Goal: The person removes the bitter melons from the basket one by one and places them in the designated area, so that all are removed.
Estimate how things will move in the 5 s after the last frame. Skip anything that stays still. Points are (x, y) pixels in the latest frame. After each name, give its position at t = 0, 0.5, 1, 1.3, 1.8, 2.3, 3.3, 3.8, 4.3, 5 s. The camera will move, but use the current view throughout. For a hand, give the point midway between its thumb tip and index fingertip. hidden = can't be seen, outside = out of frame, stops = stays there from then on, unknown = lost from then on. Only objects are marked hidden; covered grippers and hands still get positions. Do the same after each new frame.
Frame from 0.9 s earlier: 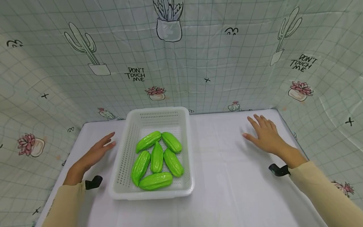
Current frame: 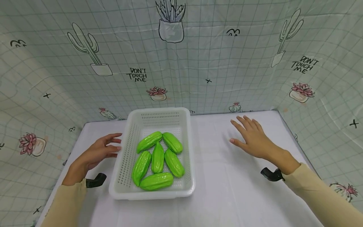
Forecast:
right hand: (231, 130) (221, 134) (207, 140) unknown

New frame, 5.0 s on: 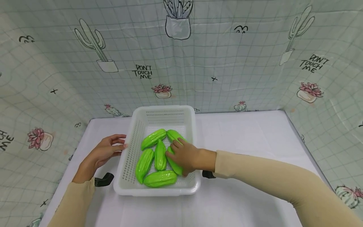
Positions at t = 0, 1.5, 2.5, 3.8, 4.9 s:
green bitter melon: (175, 161) (218, 133) (235, 132) (233, 132) (232, 134)
right hand: (176, 164) (216, 136) (232, 134) (230, 134) (229, 136)

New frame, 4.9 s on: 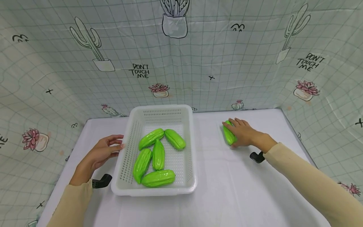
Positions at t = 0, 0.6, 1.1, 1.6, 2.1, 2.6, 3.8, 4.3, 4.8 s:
right hand: (227, 135) (220, 130) (206, 128) (191, 126) (180, 126) (173, 127) (169, 136) (175, 141) (174, 141)

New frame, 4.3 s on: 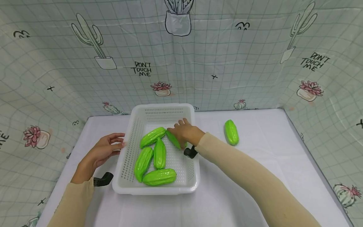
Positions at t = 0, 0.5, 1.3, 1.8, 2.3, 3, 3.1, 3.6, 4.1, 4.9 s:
green bitter melon: (175, 139) (174, 140) (175, 130) (190, 120) (215, 119) (236, 124) (238, 124) (244, 126) (247, 128) (248, 132)
right hand: (176, 140) (176, 140) (177, 131) (191, 122) (213, 119) (233, 123) (235, 124) (241, 125) (245, 127) (245, 131)

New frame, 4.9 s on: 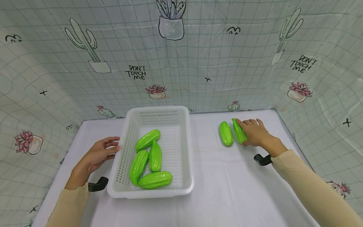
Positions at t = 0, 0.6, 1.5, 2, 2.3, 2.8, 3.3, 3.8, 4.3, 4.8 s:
right hand: (239, 132) (236, 132) (234, 129) (221, 126) (213, 129) (197, 134) (182, 140) (169, 146) (161, 149) (157, 151)

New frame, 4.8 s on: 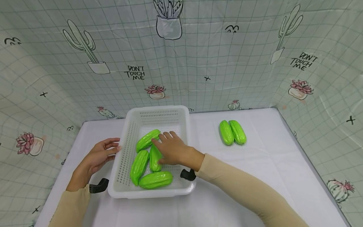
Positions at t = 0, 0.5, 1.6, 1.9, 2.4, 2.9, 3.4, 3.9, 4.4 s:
green bitter melon: (155, 158) (155, 158) (153, 157) (155, 156) (156, 149) (171, 141) (198, 130) (218, 131) (235, 131)
right hand: (157, 151) (154, 153) (154, 158) (155, 157) (157, 151) (171, 142) (198, 131) (218, 133) (233, 132)

